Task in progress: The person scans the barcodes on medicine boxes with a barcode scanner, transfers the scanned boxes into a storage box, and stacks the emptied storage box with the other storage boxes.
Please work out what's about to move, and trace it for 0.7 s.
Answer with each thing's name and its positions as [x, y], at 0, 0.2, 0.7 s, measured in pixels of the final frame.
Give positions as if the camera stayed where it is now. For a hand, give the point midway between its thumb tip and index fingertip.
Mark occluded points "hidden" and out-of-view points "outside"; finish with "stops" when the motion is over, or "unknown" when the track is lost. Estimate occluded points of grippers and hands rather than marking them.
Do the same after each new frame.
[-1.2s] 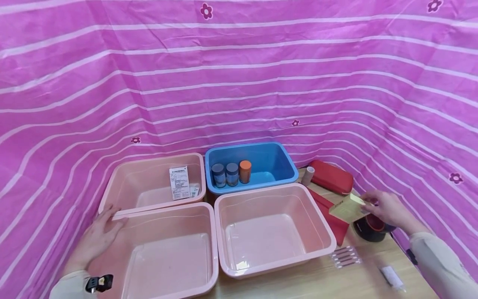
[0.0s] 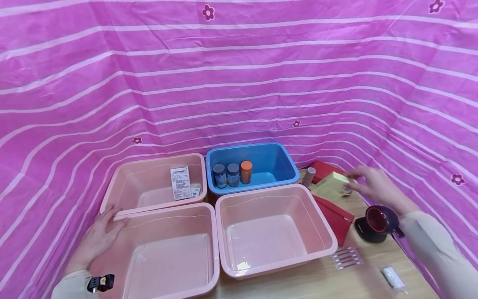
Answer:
yellow medicine box: [332, 186] [305, 168] [193, 167]
right hand: [342, 183] [309, 161] [197, 155]

